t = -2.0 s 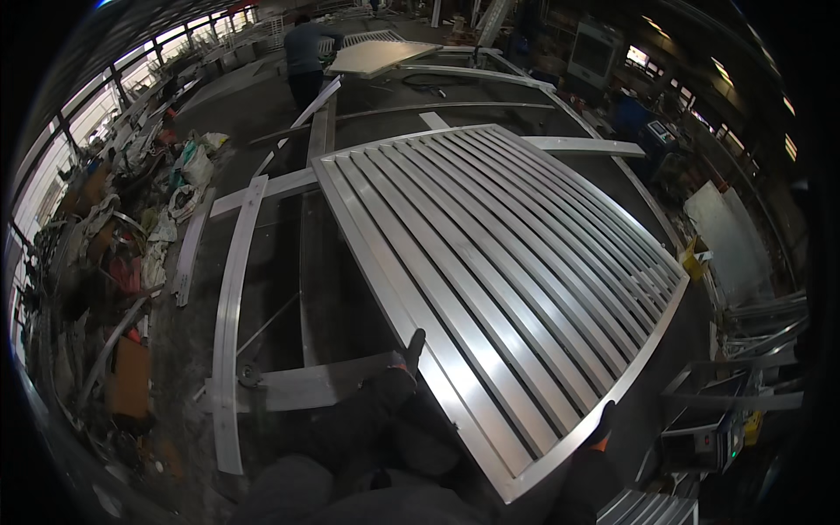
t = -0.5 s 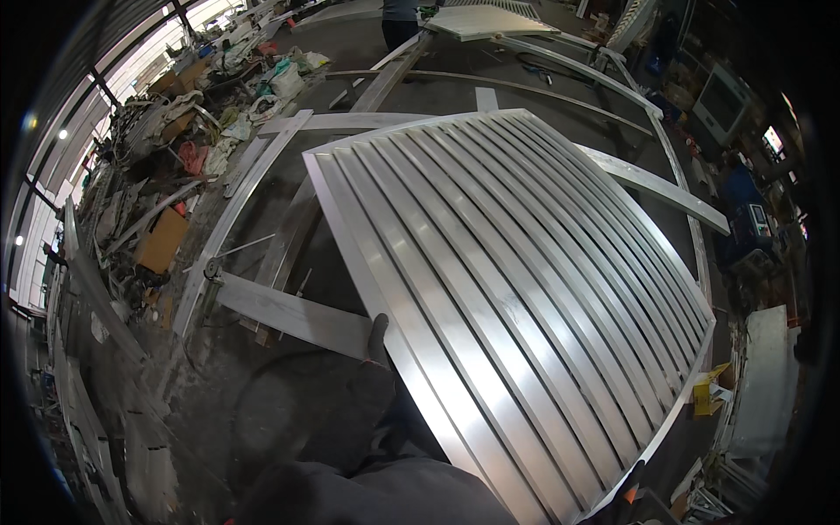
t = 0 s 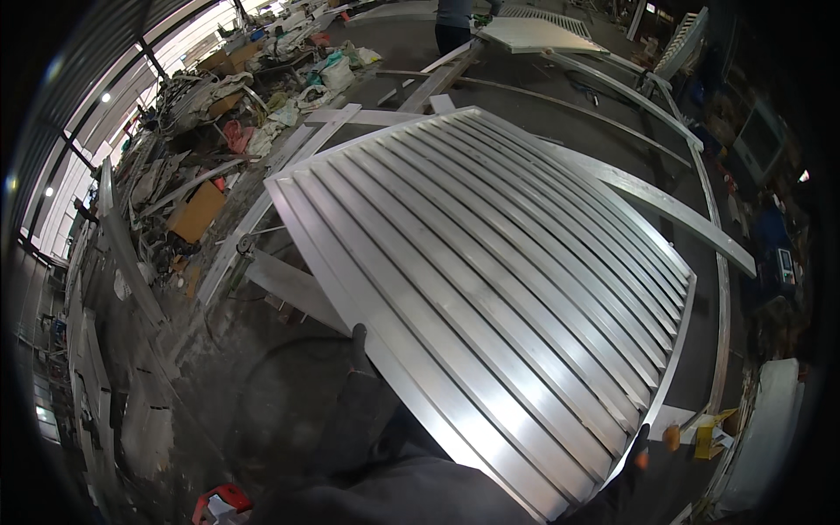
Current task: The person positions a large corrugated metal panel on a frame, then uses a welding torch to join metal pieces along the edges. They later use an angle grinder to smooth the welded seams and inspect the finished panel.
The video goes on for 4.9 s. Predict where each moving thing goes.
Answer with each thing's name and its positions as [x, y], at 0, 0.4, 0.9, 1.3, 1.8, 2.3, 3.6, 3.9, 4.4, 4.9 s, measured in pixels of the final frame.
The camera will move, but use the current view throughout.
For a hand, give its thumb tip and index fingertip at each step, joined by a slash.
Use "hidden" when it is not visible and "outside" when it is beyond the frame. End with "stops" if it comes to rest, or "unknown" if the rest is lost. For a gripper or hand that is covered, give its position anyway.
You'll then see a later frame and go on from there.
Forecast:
louvered aluminum panel: [492, 256] [495, 245] [525, 235] [515, 238] [503, 249] [485, 246] [408, 208] [400, 218] [423, 265] [468, 275]
left hand: [360, 328]/[374, 321] [358, 335]/[374, 327] [404, 347]/[427, 348] [438, 362]/[450, 359] [476, 385]/[480, 377] [424, 334]/[420, 309] [209, 280]/[210, 271] [206, 323]/[198, 307] [254, 351]/[250, 348] [441, 414]/[434, 391]
right hand: [644, 426]/[634, 428] [655, 382]/[648, 388] [672, 341]/[669, 351] [676, 339]/[674, 347] [538, 429]/[517, 424] [588, 412]/[574, 394] [631, 317]/[615, 302] [617, 267]/[601, 259] [612, 277]/[597, 286] [563, 455]/[548, 455]

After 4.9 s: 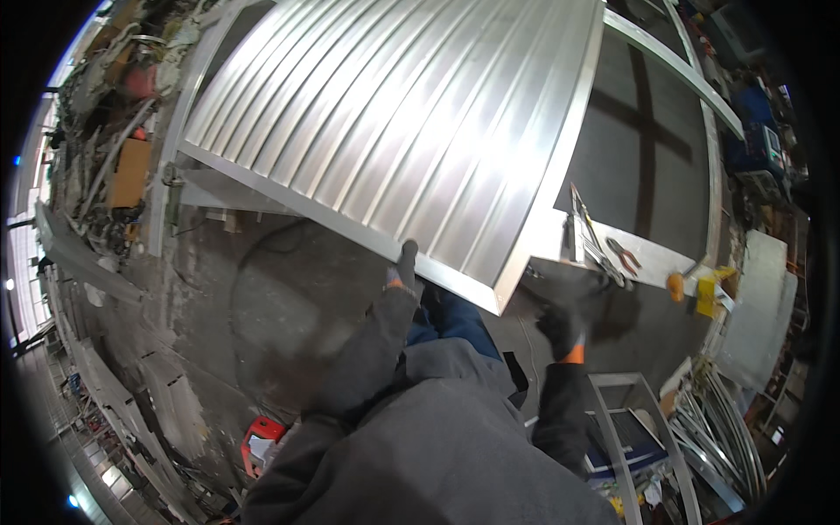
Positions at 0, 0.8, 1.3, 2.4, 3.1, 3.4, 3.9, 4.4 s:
louvered aluminum panel: [413, 105] [408, 114] [407, 76] stops
yellow cardboard box of metal parts: [711, 293] [711, 293] [711, 293] [722, 292] [718, 288] [707, 244] [508, 122] [447, 142]
left hand: [419, 273]/[405, 247] [424, 246]/[426, 253] [417, 281]/[427, 290] [422, 361]/[417, 364] [450, 376]/[444, 375] [458, 365]/[453, 363] [410, 343]/[418, 341] [438, 204]/[436, 197]
right hand: [569, 304]/[551, 303] [535, 304]/[524, 306] [518, 316]/[510, 322] [690, 287]/[700, 292] [705, 305]/[711, 297] [689, 283]/[691, 271] [526, 185]/[516, 174] [476, 258]/[476, 248]

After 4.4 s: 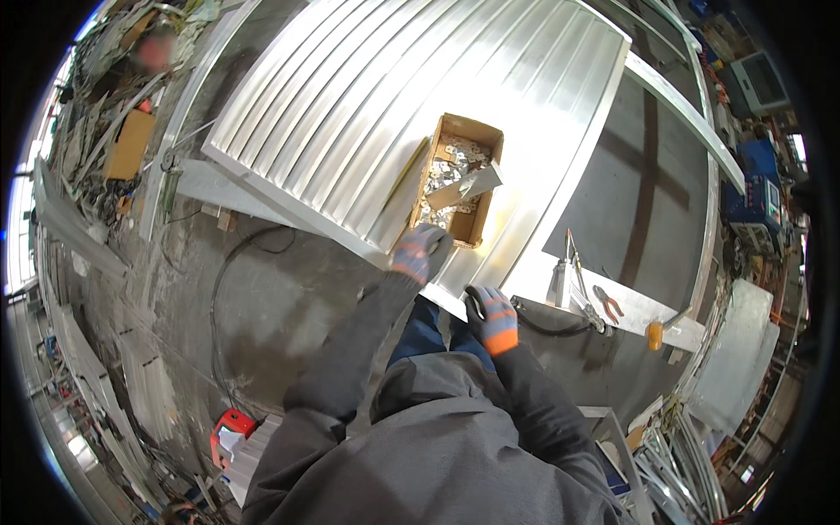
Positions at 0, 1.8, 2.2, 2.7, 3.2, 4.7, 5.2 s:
left hand: [440, 242]/[438, 234] [364, 294]/[365, 291] [317, 315]/[332, 311] [383, 392]/[385, 392] [380, 440]/[382, 437] [336, 357]/[342, 357] [431, 260]/[439, 249]
right hand: [469, 300]/[471, 289] [455, 237]/[471, 225] [461, 230]/[482, 221] [470, 221]/[490, 204] [491, 394]/[495, 393] [461, 411]/[460, 411] [463, 391]/[457, 393]

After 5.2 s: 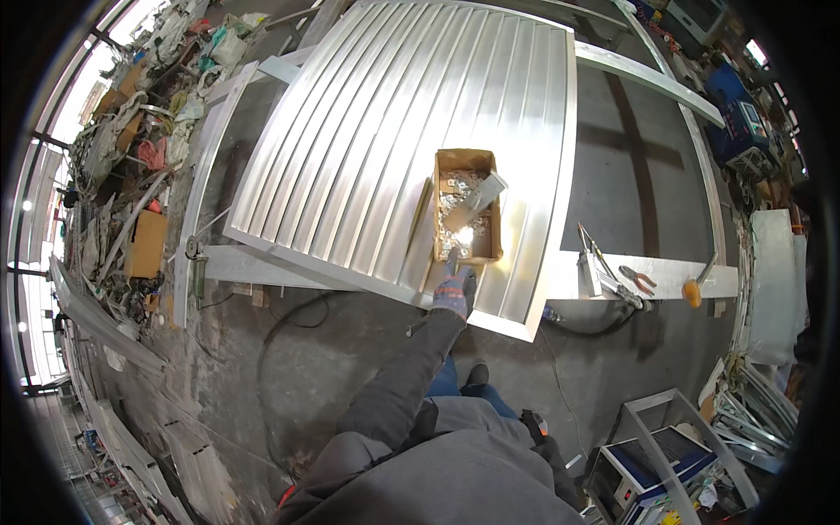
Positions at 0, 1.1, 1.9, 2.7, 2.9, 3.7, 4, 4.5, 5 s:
yellow cardboard box of metal parts: [467, 206] [433, 215] stops
flat metal guide plate: [474, 202] [474, 202] [474, 202] [474, 202] [474, 202] [474, 202] [474, 202] [474, 202] [436, 216]
left hand: [462, 287]/[467, 275] [430, 267]/[433, 265] [496, 287]/[492, 286] [499, 304]/[503, 288] [497, 309]/[507, 292] [491, 301]/[491, 297] [496, 303]/[495, 295] [501, 324]/[504, 315] [426, 317]/[426, 309]
right hand: [525, 410]/[520, 415] [508, 331]/[505, 342] [437, 430]/[433, 425] [442, 441]/[441, 437] [454, 450]/[453, 446] [459, 430]/[458, 426] [457, 419]/[460, 415] [520, 359]/[521, 358] [461, 208]/[457, 192]

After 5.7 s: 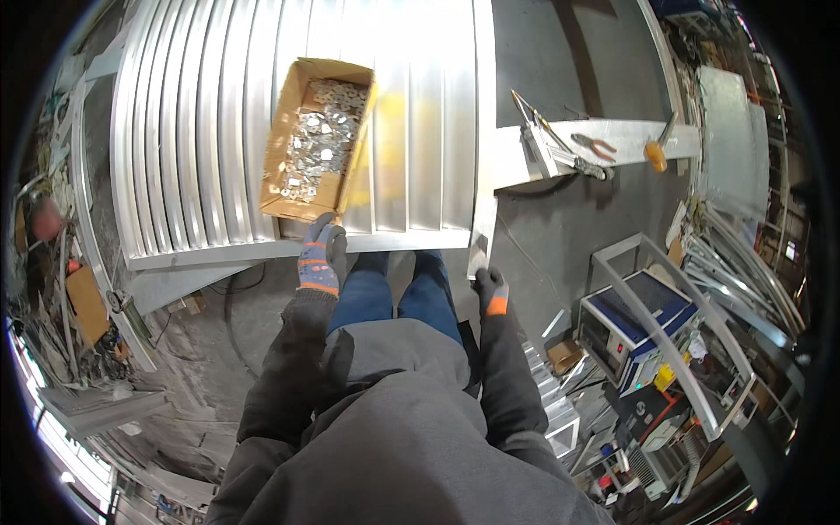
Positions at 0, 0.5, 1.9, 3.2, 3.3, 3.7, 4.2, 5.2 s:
flat metal guide plate: [482, 239] [467, 203] [480, 206] [480, 206] [480, 206] [480, 206] [480, 206] [462, 210]
red-handled pliers: [593, 146] [593, 146] [590, 127] [516, 312] [516, 311] [534, 268] [467, 254] [442, 226]
small metal tab: hidden hidden hidden [501, 301] [500, 298] [548, 226] [477, 208] [444, 184]
left hand: [340, 239]/[341, 229] [426, 257]/[426, 249] [433, 263]/[432, 261] [505, 290]/[490, 295] [504, 290]/[490, 295] [515, 318]/[507, 312] [462, 281]/[469, 301] [430, 247]/[460, 269]
right hand: [481, 268]/[479, 271] [476, 240]/[485, 236] [589, 142]/[595, 135] [534, 333]/[538, 319] [532, 333]/[536, 316] [534, 267]/[518, 277] [485, 258]/[468, 261] [468, 249]/[479, 242]

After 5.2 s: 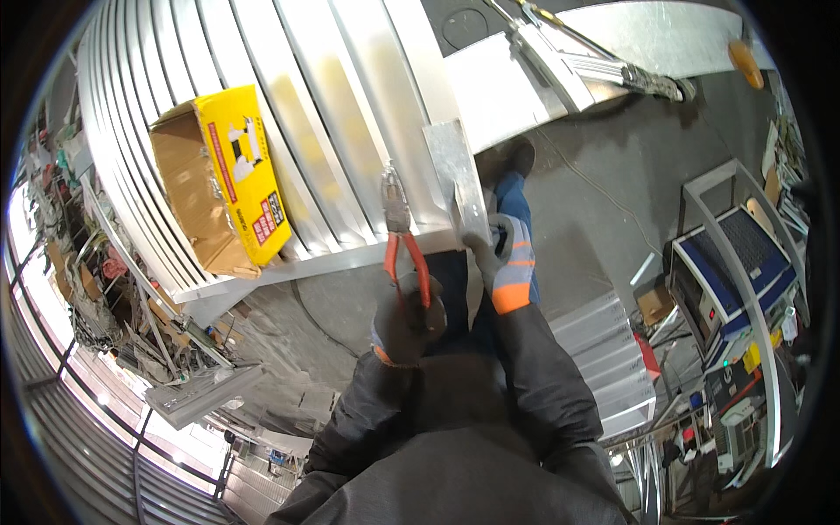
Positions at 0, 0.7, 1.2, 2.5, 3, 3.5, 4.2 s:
red-handled pliers: [400, 234] [468, 230] [448, 212] [455, 191] [461, 188] stops
small metal tab: [390, 169] [467, 153] [443, 140] [447, 124] stops
handheld welding torch: [562, 64] [562, 64] [562, 64] [551, 79] [559, 105] [589, 220] [579, 213]
left hand: [375, 278]/[438, 288] [433, 265]/[496, 313] [420, 257]/[480, 293] [431, 227]/[492, 263] [438, 218]/[500, 263] [445, 219]/[503, 260] [438, 218]/[501, 262]
right hand: [474, 236]/[491, 223] [482, 145]/[465, 160] [540, 108]/[543, 82] [613, 95]/[612, 57] [626, 118]/[613, 86] [598, 278]/[570, 266] [605, 266]/[550, 252]

